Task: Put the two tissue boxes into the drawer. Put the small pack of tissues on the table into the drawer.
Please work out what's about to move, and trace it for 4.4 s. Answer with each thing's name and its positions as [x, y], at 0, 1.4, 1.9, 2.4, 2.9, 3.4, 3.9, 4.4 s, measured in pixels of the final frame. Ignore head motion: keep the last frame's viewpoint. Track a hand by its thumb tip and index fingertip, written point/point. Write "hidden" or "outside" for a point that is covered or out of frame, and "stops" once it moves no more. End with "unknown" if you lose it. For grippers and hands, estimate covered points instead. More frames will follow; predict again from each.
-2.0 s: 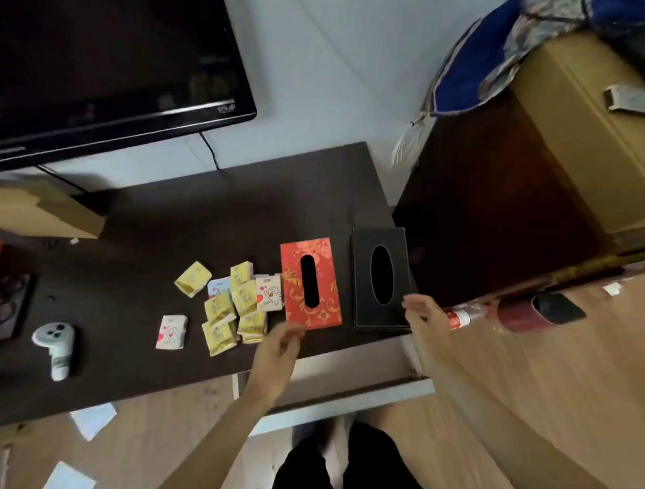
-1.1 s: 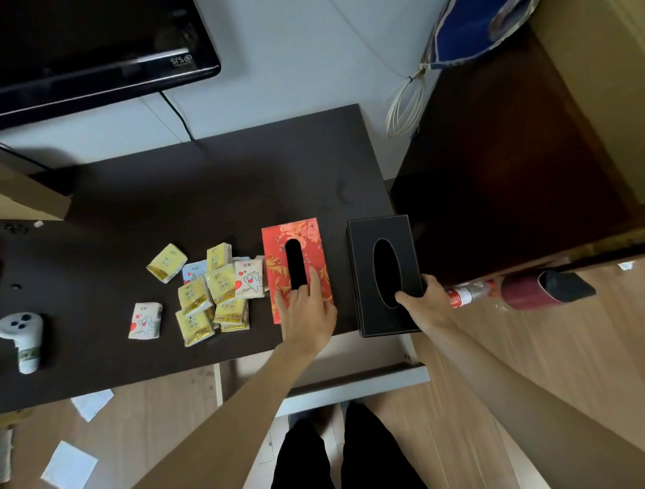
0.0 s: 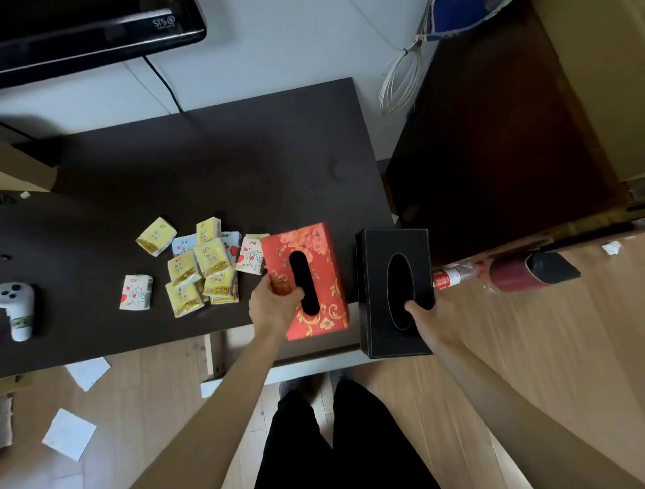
red floral tissue box: [305, 282] [292, 385] [291, 384] [291, 383] [292, 390] [321, 387] [323, 392] [323, 392]
black leather tissue box: [398, 292] [347, 361] [343, 362] [368, 356] [371, 364] [373, 366] [360, 362] [360, 362]
left hand: [302, 292]/[289, 288] [291, 392]/[279, 387] [286, 380]/[272, 375] [288, 372]/[263, 359] [289, 379]/[265, 367] [317, 378]/[294, 366] [283, 376]/[285, 369] [184, 279]/[174, 257]
right hand: [409, 305]/[410, 295] [356, 376]/[372, 362] [343, 354]/[359, 311] [374, 347]/[378, 301] [379, 355]/[369, 308] [381, 358]/[370, 312] [348, 335]/[339, 325] [224, 271]/[220, 246]

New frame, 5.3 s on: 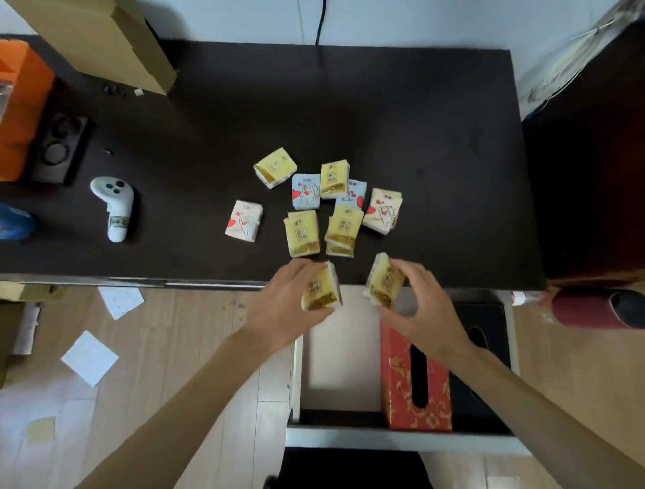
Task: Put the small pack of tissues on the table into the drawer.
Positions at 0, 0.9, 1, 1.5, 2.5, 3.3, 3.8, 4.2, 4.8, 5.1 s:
yellow tissue pack: [321, 288] [337, 313] [338, 317] [338, 326] [334, 351] [334, 351] [334, 351] [334, 351] [337, 335] [343, 329]
yellow tissue pack: [384, 280] [359, 320] [359, 325] [360, 338] [354, 359] [354, 359] [354, 359] [354, 359] [356, 339] [361, 338]
yellow tissue pack: [302, 231] [302, 231] [302, 231] [302, 231] [302, 231] [313, 269] [336, 375] [336, 376] [335, 366] [339, 365]
yellow tissue pack: [344, 226] [344, 226] [344, 226] [344, 226] [344, 226] [351, 271] [358, 365] [357, 367] [360, 359] [364, 364]
left hand: [333, 311]/[325, 265] [343, 331]/[341, 296] [344, 335]/[343, 301] [336, 333]/[341, 300] [321, 302]/[324, 290] [322, 278]/[310, 238] [338, 376]/[330, 358] [337, 379]/[328, 358] [334, 354]/[330, 325] [339, 351]/[331, 330]
right hand: [375, 307]/[386, 262] [362, 329]/[357, 297] [360, 334]/[354, 296] [369, 336]/[359, 297] [364, 294]/[362, 285] [345, 281]/[358, 243] [355, 374]/[358, 349] [355, 373]/[362, 352] [348, 351]/[363, 322] [356, 348]/[376, 336]

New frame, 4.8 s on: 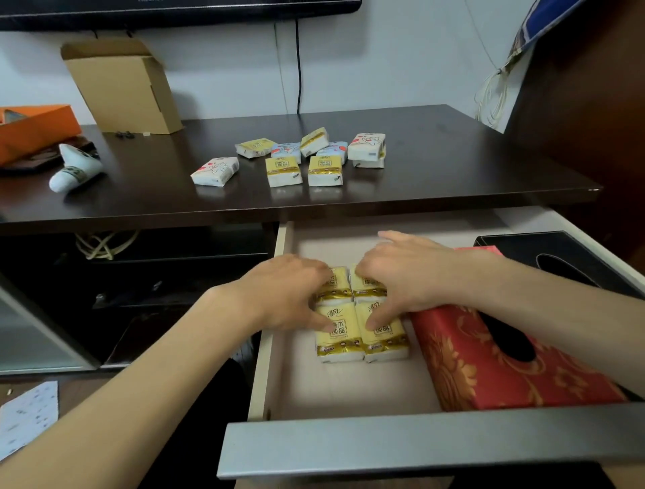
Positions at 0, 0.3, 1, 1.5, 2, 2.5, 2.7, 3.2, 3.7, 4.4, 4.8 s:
yellow tissue pack: [336, 283] [345, 284] [342, 284] [342, 284] [342, 284] [342, 284] [342, 284] [349, 285] [351, 289] [343, 289] [343, 289]
yellow tissue pack: [368, 284] [375, 284] [381, 281] [381, 281] [381, 281] [381, 281] [381, 281] [380, 282] stops
yellow tissue pack: [283, 170] [283, 170] [283, 170] [295, 191] [306, 222] [361, 377] [364, 386] stops
yellow tissue pack: [326, 170] [326, 170] [326, 170] [338, 183] [356, 213] [412, 371] [410, 384] stops
left hand: [336, 329]/[326, 292] [346, 332]/[329, 304] [305, 194]/[305, 173] [300, 204]/[291, 190] [315, 234]/[307, 216] [377, 405]/[370, 368] [384, 410]/[373, 387] [356, 295]/[357, 295] [351, 304]/[341, 299] [315, 202]/[326, 198] [291, 161]/[283, 143]
right hand: [361, 326]/[376, 285] [372, 325]/[399, 288] [347, 192]/[336, 179] [333, 196]/[335, 182] [348, 233]/[347, 197] [420, 403]/[414, 361] [413, 389]/[420, 383] [383, 273]/[370, 282] [389, 280]/[374, 292] [380, 186]/[361, 182] [333, 148]/[333, 133]

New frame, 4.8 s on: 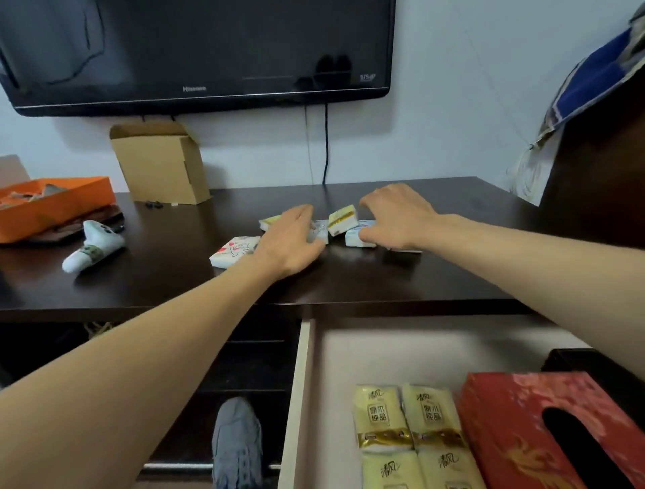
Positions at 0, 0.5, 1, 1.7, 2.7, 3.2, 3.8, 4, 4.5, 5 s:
yellow tissue pack: [270, 222] [270, 222] [270, 222] [270, 222] [270, 222] [270, 222] [302, 230] [318, 255] [319, 269] [343, 312]
yellow tissue pack: [343, 220] [343, 220] [343, 220] [343, 220] [343, 220] [354, 244] [355, 255] [360, 261] [357, 264] [403, 304]
blue cartoon tissue pack: [317, 231] [321, 260] [321, 274] [383, 404] [380, 410] stops
blue cartoon tissue pack: [359, 235] [358, 259] [379, 245] [429, 398] [433, 410] stops
left hand: [317, 242]/[309, 222] [330, 270]/[305, 265] [327, 293]/[313, 257] [390, 438]/[385, 360] [354, 245]/[313, 218] [362, 243]/[343, 213] [292, 252]/[296, 244] [307, 252]/[316, 239] [324, 286]/[314, 265] [348, 346]/[338, 298]
right hand: [364, 231]/[363, 213] [359, 269]/[377, 251] [384, 272]/[376, 225] [440, 432]/[408, 349] [400, 245]/[428, 209] [410, 239]/[416, 200] [348, 267]/[346, 253] [350, 277]/[351, 259] [348, 274]/[350, 253] [388, 331]/[396, 284]

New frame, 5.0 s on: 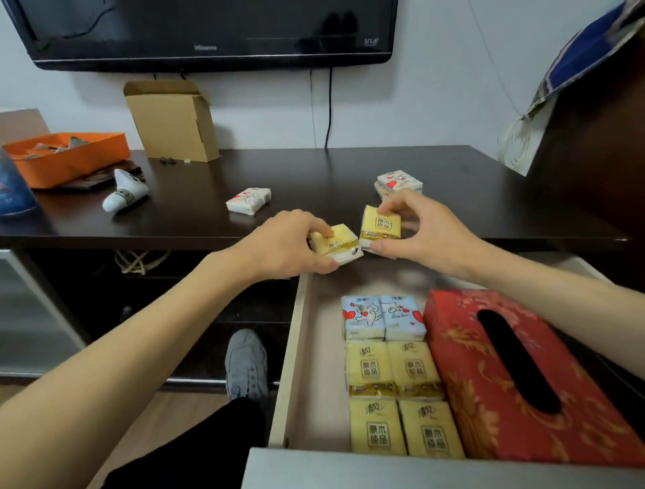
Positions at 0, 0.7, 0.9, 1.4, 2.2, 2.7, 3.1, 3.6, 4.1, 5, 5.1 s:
yellow tissue pack: [337, 244] [374, 367] [370, 363] [368, 375] [367, 362] stops
yellow tissue pack: [380, 227] [417, 352] [416, 353] [418, 375] [420, 361] stops
white cat-print tissue pack: [249, 201] [249, 201] [249, 201] [249, 201] [234, 204] [333, 218] [334, 224] [367, 302] [388, 412] [383, 420] [383, 420]
white cat-print tissue pack: [400, 181] [400, 181] [400, 181] [400, 181] [409, 168] [372, 214] [370, 222] [423, 302] [445, 409] [440, 422] [440, 422]
left hand: [339, 263]/[333, 232] [375, 395]/[379, 349] [374, 398]/[373, 351] [384, 409]/[383, 355] [288, 202]/[272, 185] [333, 201]/[339, 191] [340, 237]/[330, 223] [374, 325]/[370, 293] [400, 453]/[393, 406] [376, 350]/[372, 338] [377, 348]/[377, 336]
right hand: [369, 249]/[378, 219] [410, 389]/[403, 337] [411, 391]/[402, 341] [406, 361]/[404, 340] [403, 178]/[418, 160] [359, 231]/[378, 213] [379, 233]/[364, 219] [420, 328]/[404, 280] [453, 461]/[398, 359] [404, 216]/[398, 198] [395, 202]/[398, 184]

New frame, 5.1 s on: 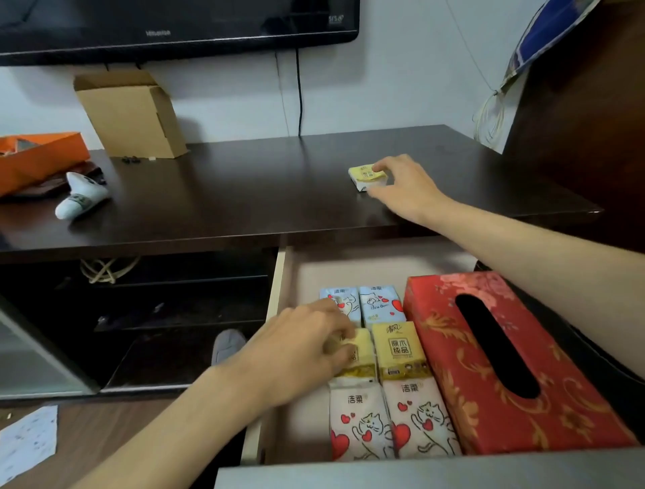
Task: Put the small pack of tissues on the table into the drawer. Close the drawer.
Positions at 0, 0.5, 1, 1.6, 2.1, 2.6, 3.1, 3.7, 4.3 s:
drawer with silver handle: [438, 368] [438, 368] [438, 368] [438, 368] [438, 368] [490, 364] [438, 282] [425, 270] [414, 246]
yellow tissue pack: [367, 176] [371, 197] [391, 347] [343, 350] [350, 347] [350, 347] [350, 347] [350, 347] hidden
left hand: [356, 345]/[357, 331] [337, 347]/[348, 333] [357, 354]/[350, 334] [300, 313]/[302, 307] [293, 343]/[301, 330] outside/[326, 437] [340, 324]/[318, 296] [312, 340]/[306, 316] [334, 315]/[305, 260]
right hand: [369, 189]/[372, 170] [367, 202]/[374, 198] [390, 362]/[398, 353] [341, 377]/[362, 364] [431, 375]/[420, 372] outside/[611, 409] [495, 318]/[509, 280] [546, 303]/[580, 279] [485, 256]/[560, 244]

